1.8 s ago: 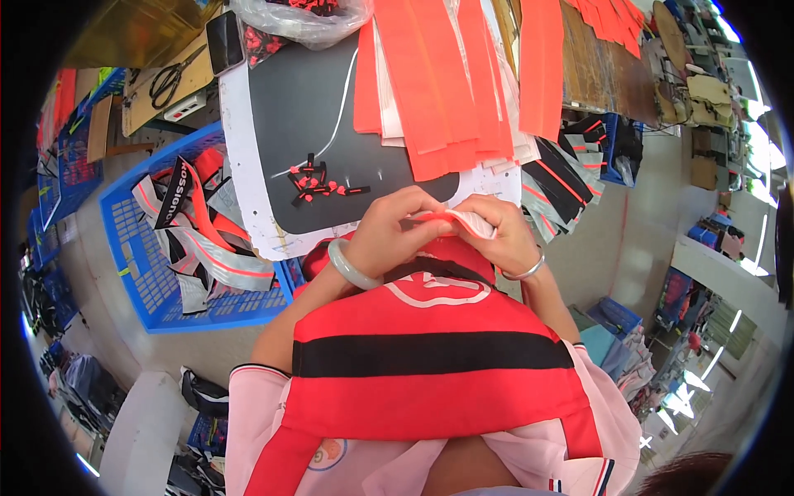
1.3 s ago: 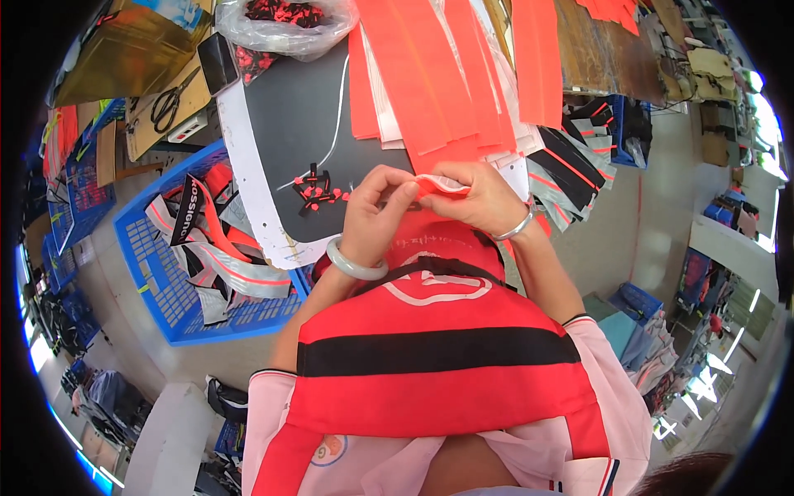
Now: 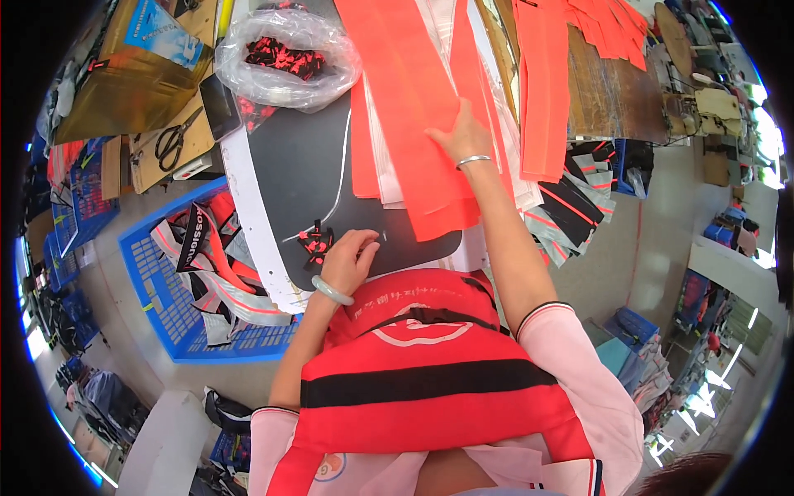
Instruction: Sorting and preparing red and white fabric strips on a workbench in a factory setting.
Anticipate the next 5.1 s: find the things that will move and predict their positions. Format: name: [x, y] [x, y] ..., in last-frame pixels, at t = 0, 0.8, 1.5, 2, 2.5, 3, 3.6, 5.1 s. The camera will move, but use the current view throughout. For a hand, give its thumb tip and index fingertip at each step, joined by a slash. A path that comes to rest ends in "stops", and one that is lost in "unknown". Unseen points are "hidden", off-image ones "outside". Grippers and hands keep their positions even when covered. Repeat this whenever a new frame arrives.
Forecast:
orange zippered fabric strip: [407, 99] [442, 161] [431, 337] [425, 321] [453, 280] [399, 283] [394, 308] [406, 310]
black and orange zipper slider: hidden hidden hidden hidden hidden [349, 241] [375, 281] hidden
left hand: [375, 246]/[374, 237] [401, 130]/[415, 117] [428, 303]/[417, 287] [419, 309]/[408, 306] [346, 247]/[344, 238] [351, 241]/[348, 236] [368, 286]/[374, 276] [383, 292]/[386, 265]
right hand: [429, 133]/[460, 103] [516, 279]/[513, 265] [436, 286]/[433, 276] [431, 304]/[422, 290] [481, 259]/[482, 242] [416, 271]/[415, 260] [408, 286]/[414, 274] [409, 290]/[415, 277]

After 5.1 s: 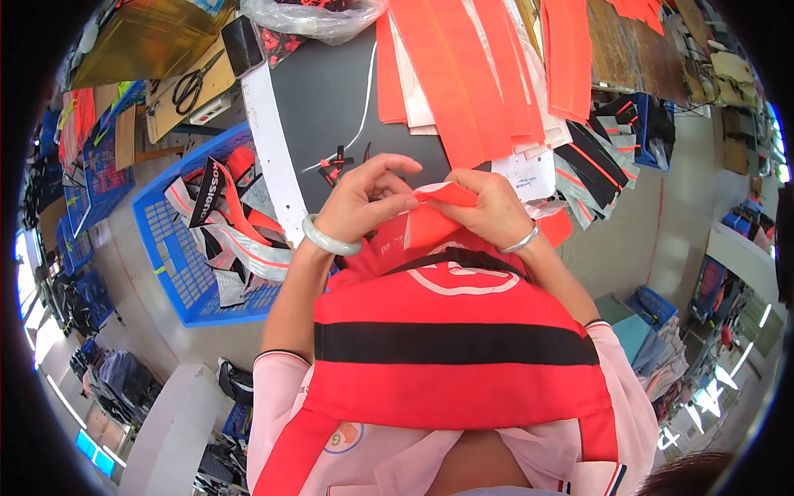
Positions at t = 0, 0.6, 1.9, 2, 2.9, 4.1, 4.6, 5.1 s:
orange zippered fabric strip: [440, 208] [464, 191] [483, 201] [489, 209] [488, 209] [512, 216] [508, 213] [509, 226]
black and orange zipper slider: hidden [426, 193] hidden hidden [467, 206] [492, 214] [486, 206] [485, 218]
left hand: [413, 204]/[416, 177] [434, 199]/[426, 174] [435, 202]/[457, 181] [439, 207]/[461, 187] [468, 215]/[462, 194] [490, 221]/[490, 204] [487, 216]/[483, 199] [485, 227]/[485, 210]
right hand: [440, 205]/[446, 193] [453, 186]/[448, 174] [466, 203]/[468, 194] [476, 210]/[471, 193] [476, 205]/[469, 197] [496, 213]/[491, 207] [491, 208]/[485, 200] [489, 220]/[486, 211]

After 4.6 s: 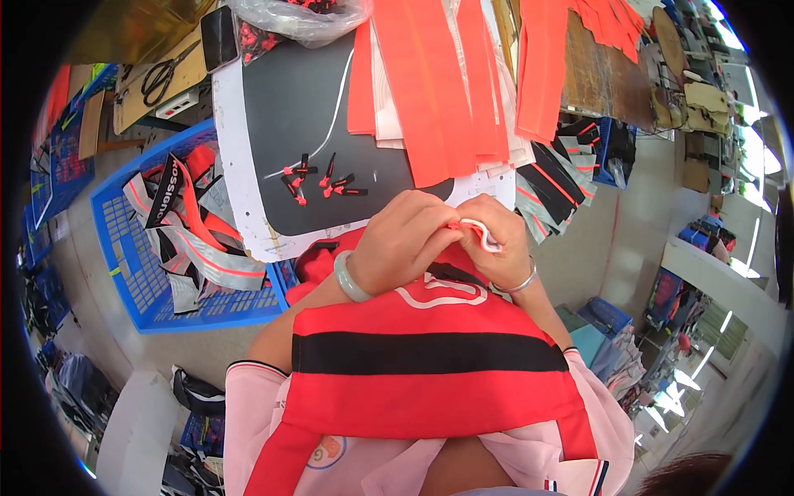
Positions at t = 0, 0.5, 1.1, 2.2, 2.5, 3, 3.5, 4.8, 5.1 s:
orange zippered fabric strip: [476, 233] [478, 246] [469, 244] [464, 204] [438, 199] [575, 40] [532, 27] stops
orange zippered fabric strip: [427, 84] [427, 84] [427, 84] [427, 84] [427, 84] [427, 84] [376, 15] [650, 260] [518, 230]
black and orange zipper slider: [454, 226] [452, 237] [443, 236] hidden hidden outside hidden hidden hidden
left hand: [455, 235]/[453, 218] [452, 245]/[453, 230] [452, 252]/[451, 237] [430, 204]/[426, 205] [424, 160]/[418, 163] [396, 183]/[390, 170] [362, 182]/[360, 170] [431, 113]/[430, 100] [429, 185]/[423, 165]
right hand: [458, 227]/[453, 219] [456, 239]/[453, 230] [453, 248]/[448, 234] [434, 220]/[443, 205] [460, 206]/[463, 195] [605, 22]/[611, 20] [431, 98]/[459, 56] [503, 219]/[510, 180] [455, 183]/[449, 154]

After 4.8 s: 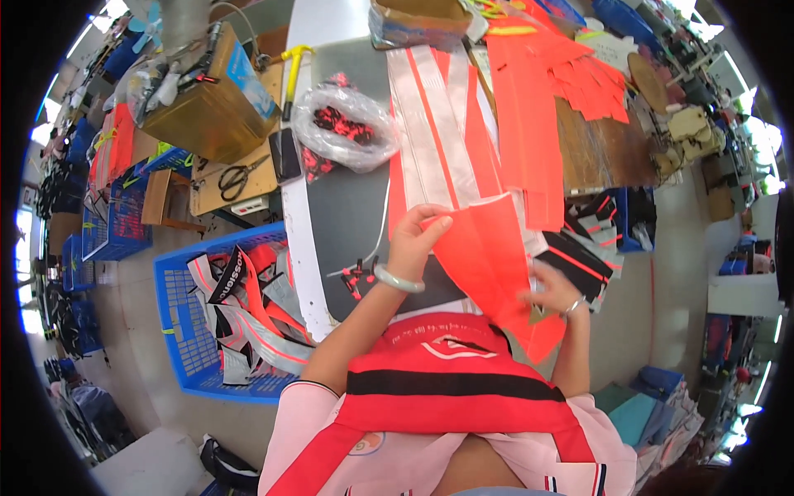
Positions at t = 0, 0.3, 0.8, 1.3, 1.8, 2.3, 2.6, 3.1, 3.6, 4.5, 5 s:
orange zippered fabric strip: [488, 254] [468, 271] [423, 295] [421, 281] [434, 264] [410, 273] [415, 280] [416, 298] [420, 307] [432, 303] [440, 306]
black and orange zipper slider: hidden hidden [384, 277] [384, 277] [384, 277] [408, 271] [411, 294] hidden hidden hidden hidden
left hand: [447, 222]/[446, 212] [448, 272]/[443, 259] [450, 327]/[433, 319] [423, 298]/[417, 294] [385, 290]/[379, 280] [405, 287]/[399, 278] [412, 302]/[412, 289] [402, 296]/[405, 290] [406, 297]/[401, 287] [419, 278]/[418, 272] [422, 286]/[427, 282]
right hand: [519, 298]/[523, 265] [464, 268]/[460, 249] [443, 320]/[447, 316] [461, 307]/[457, 297] [491, 280]/[492, 272] [441, 283]/[441, 276] [444, 291]/[443, 288] [438, 299]/[441, 294] [440, 302]/[442, 295] [438, 293]/[443, 288] [442, 291]/[444, 286]

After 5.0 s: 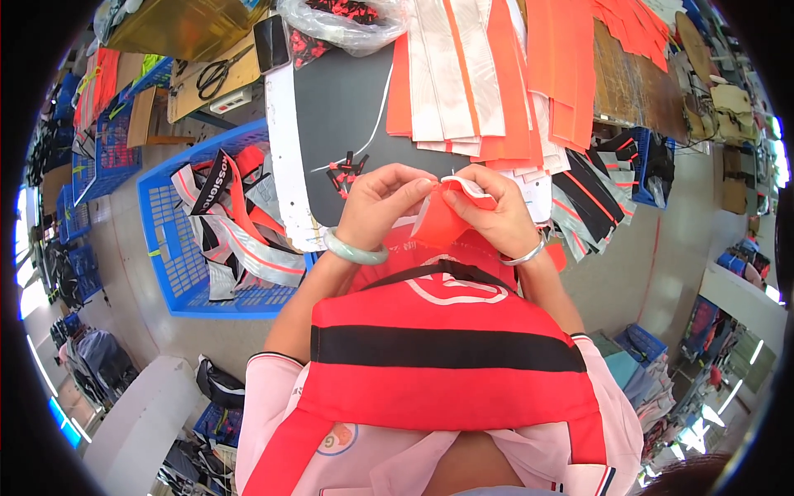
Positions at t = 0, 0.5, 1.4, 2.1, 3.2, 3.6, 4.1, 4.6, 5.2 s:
orange zippered fabric strip: [449, 208] [467, 190] [463, 176] [475, 189] [472, 195] [477, 200] [478, 195] [479, 178] [504, 111]
black and orange zipper slider: hidden [437, 179] hidden [452, 181] [420, 184] [423, 186] [432, 178] [456, 186] [510, 161]
left hand: [422, 185]/[429, 181] [446, 190]/[449, 173] [436, 194]/[460, 174] [474, 214]/[475, 197] [483, 222]/[481, 212] [486, 227]/[487, 213] [480, 224]/[479, 209] [472, 204]/[468, 197] [416, 124]/[417, 97]
right hand: [449, 193]/[451, 189] [459, 185]/[464, 180] [466, 196]/[467, 188] [480, 209]/[476, 201] [491, 222]/[485, 208] [492, 224]/[486, 215] [488, 221]/[481, 211] [480, 207]/[476, 197] [515, 196]/[512, 181]

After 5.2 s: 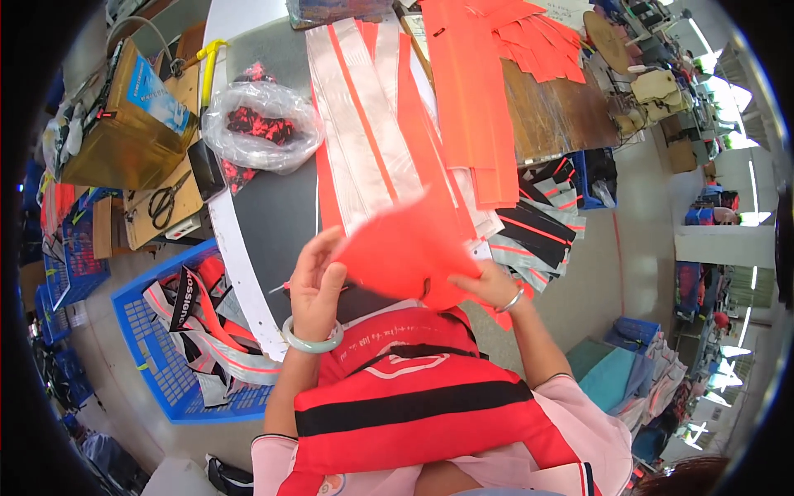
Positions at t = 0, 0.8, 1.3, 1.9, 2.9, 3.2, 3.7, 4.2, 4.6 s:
orange zippered fabric strip: [409, 252] [473, 102] [466, 83] [484, 119] [478, 110] stops
orange zippered strip with white backing: [362, 118] [362, 118] [362, 118] [362, 118] [366, 127] [374, 156] [406, 247] [386, 275] [394, 339]
black and orange zipper slider: [426, 288] [454, 41] [449, 26] [465, 58] stops
left hand: [343, 263]/[339, 234] [376, 296]/[376, 283] [369, 298]/[370, 287] [378, 298]/[379, 289] [379, 294]/[379, 284] [378, 276]/[387, 272] [354, 193]/[405, 184] [351, 236]/[340, 208] [393, 292]/[380, 271]
right hand: [452, 282]/[447, 266] [485, 154]/[509, 146] [471, 124]/[484, 119] [504, 169]/[508, 169] [405, 187]/[428, 164] [438, 232]/[434, 226] [471, 305]/[461, 310] [530, 275]/[529, 281] [406, 283]/[395, 262]

